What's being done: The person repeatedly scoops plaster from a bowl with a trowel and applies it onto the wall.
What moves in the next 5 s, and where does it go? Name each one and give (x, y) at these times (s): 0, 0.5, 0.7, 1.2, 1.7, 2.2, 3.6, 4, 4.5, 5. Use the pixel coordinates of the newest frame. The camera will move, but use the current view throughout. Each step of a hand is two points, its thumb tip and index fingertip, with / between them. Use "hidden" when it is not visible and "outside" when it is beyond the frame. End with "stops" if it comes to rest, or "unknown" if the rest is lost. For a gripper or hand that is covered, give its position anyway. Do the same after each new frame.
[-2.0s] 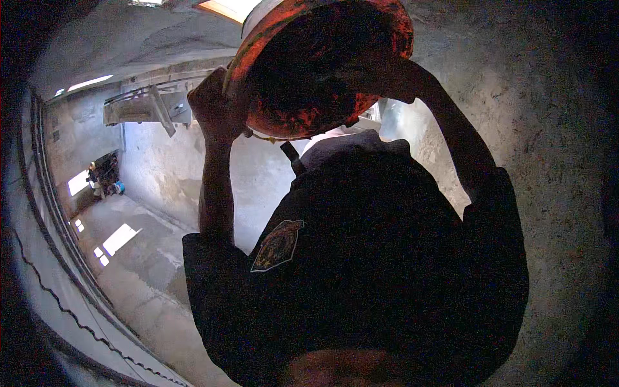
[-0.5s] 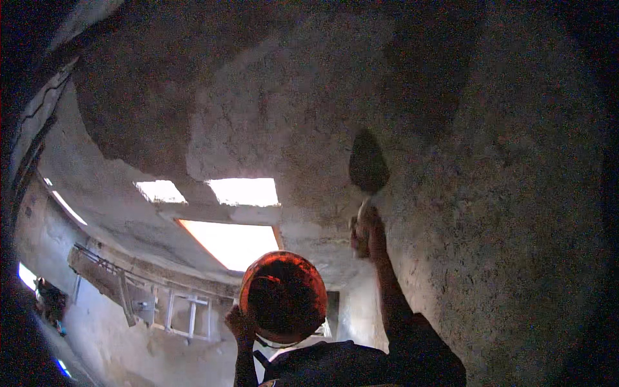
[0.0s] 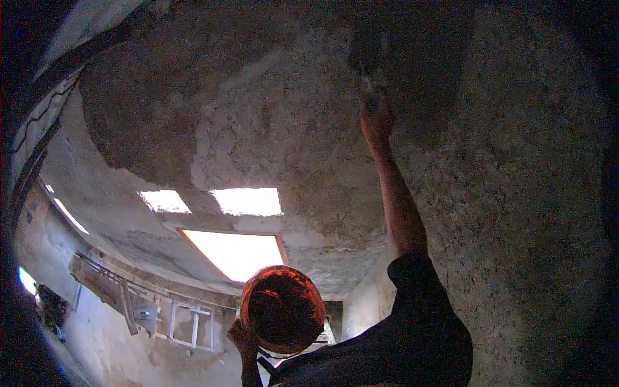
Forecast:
pointed metal trowel: (368, 58) (356, 66) (364, 71) (319, 68) (368, 38) (350, 54) (366, 41) (324, 42) (282, 58) (281, 46)
right hand: (363, 98)/(382, 87) (353, 101)/(367, 90) (365, 105)/(380, 94) (343, 95)/(350, 82) (362, 83)/(374, 70) (351, 92)/(364, 77) (354, 70)/(372, 63) (321, 78)/(334, 67) (303, 90)/(314, 78) (295, 72)/(305, 68)

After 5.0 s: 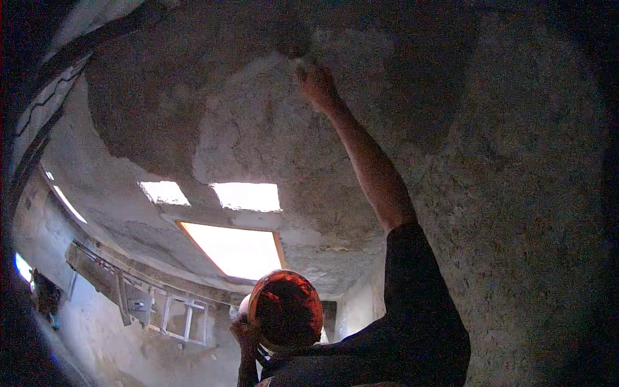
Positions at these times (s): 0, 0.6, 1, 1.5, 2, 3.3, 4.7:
orange plaster bucket: (284, 312) (285, 311) (287, 306) (284, 307) (289, 300) (304, 307) (294, 282)
pointed metal trowel: (293, 43) (319, 39) (260, 166) (331, 298) (311, 317) (325, 270) (300, 300)
left hand: (255, 316)/(249, 323) (258, 318)/(253, 324) (260, 312)/(254, 319) (257, 311)/(248, 317) (251, 306)/(244, 311) (264, 306)/(263, 307) (251, 292)/(242, 288)
right hand: (306, 69)/(315, 65) (317, 81)/(327, 66) (296, 194)/(308, 168) (358, 307)/(364, 301) (336, 317)/(338, 317) (353, 297)/(355, 285) (328, 315)/(325, 308)

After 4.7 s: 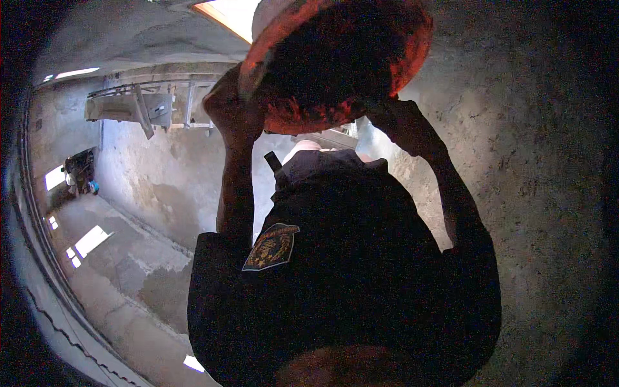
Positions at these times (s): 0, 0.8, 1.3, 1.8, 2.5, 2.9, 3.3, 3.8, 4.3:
orange plaster bucket: (334, 58) (307, 48) (309, 85) (307, 88) (298, 96) (294, 98) (292, 101) (297, 99) (292, 101)
pointed metal trowel: (339, 85) (334, 83) (442, 1) hidden hidden hidden hidden hidden hidden
left hand: (264, 70)/(251, 66) (237, 65)/(229, 70) (268, 96)/(261, 105) (267, 95)/(262, 101) (260, 104)/(258, 112) stops
right hand: (372, 117)/(369, 105) (369, 136)/(359, 130) (440, 53)/(422, 54) unknown

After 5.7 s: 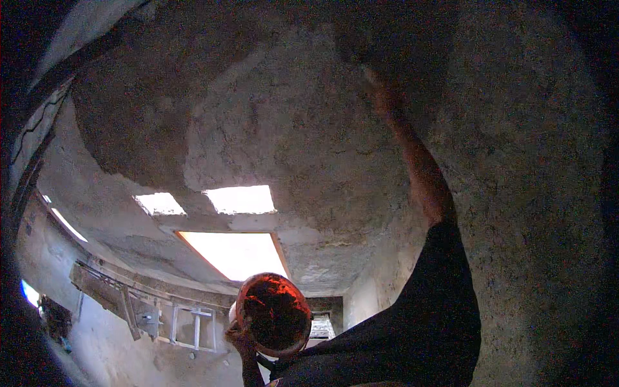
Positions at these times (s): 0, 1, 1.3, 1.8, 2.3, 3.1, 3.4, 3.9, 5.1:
pointed metal trowel: (355, 48) (357, 40) (315, 56) (351, 43) (366, 52) (343, 49) (353, 43) (336, 50) (338, 51)
right hand: (365, 89)/(369, 71) (350, 80)/(356, 76) (329, 88)/(334, 74) (359, 77)/(368, 64) (359, 85)/(370, 72) (345, 75)/(356, 66) (350, 74)/(362, 70) (340, 90)/(348, 75) (349, 84)/(360, 70)

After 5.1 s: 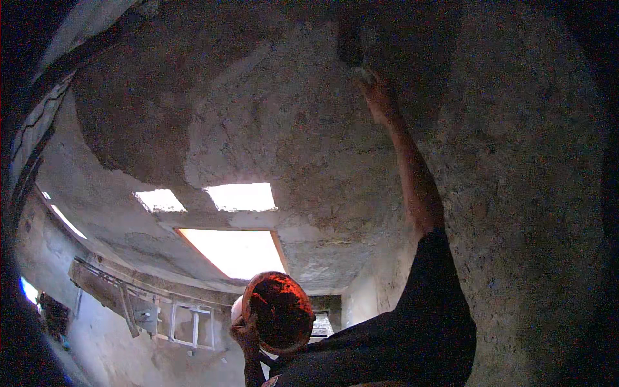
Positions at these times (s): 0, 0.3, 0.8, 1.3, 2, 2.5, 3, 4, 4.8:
orange plaster bucket: (277, 313) (282, 311) (279, 313) (278, 313) (279, 312) (278, 313) (278, 313) (285, 299) (281, 297)
pointed metal trowel: (351, 48) (374, 56) (370, 64) (375, 46) (375, 63) (371, 72) (359, 60) (314, 322) (295, 319)
left hand: (255, 313)/(254, 319) (257, 312)/(255, 318) (257, 313)/(256, 318) (256, 312)/(255, 318) (255, 314)/(254, 319) (258, 314)/(257, 317) (257, 317)/(254, 322) (254, 306)/(248, 309) (241, 307)/(235, 307)
right hand: (362, 82)/(373, 69) (377, 89)/(388, 76) (373, 93)/(384, 74) (380, 73)/(392, 59) (375, 98)/(384, 84) (370, 103)/(379, 89) (368, 101)/(373, 88) (344, 314)/(344, 311) (333, 315)/(337, 318)

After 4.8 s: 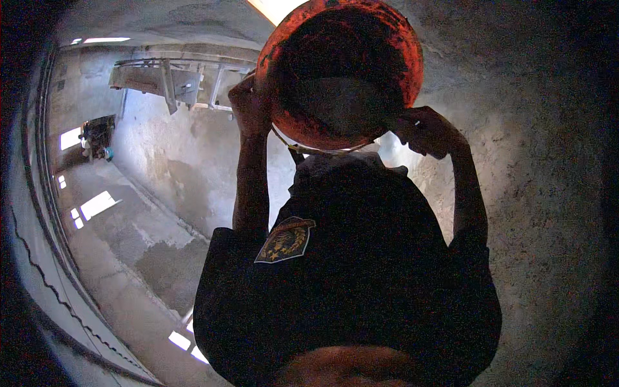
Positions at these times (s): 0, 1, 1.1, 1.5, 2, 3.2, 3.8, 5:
orange plaster bucket: (339, 74) (339, 80) (337, 75) (332, 77) (330, 86) (316, 96) stops
pointed metal trowel: (346, 108) (338, 114) (341, 111) (400, 52) hidden hidden hidden hidden
left hand: (276, 75)/(269, 74) (280, 79)/(274, 79) (279, 75)/(273, 77) (280, 85)/(272, 99) (283, 86)/(279, 94) (272, 102)/(273, 106) stops
right hand: (396, 127)/(398, 132) (381, 140)/(382, 137) (393, 143)/(390, 139) (425, 109)/(419, 97) unknown

